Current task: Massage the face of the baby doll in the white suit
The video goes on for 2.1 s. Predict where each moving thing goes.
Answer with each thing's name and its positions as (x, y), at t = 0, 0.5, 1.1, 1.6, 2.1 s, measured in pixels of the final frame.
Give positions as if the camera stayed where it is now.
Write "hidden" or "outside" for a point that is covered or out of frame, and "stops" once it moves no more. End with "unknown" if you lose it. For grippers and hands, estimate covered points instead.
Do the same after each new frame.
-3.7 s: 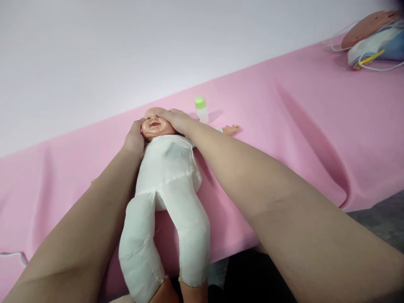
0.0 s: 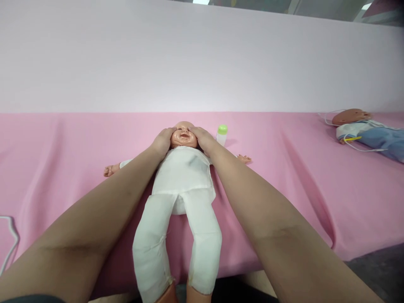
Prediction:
baby doll in white suit: (182, 183) (180, 182) (179, 183) (177, 182) (174, 182)

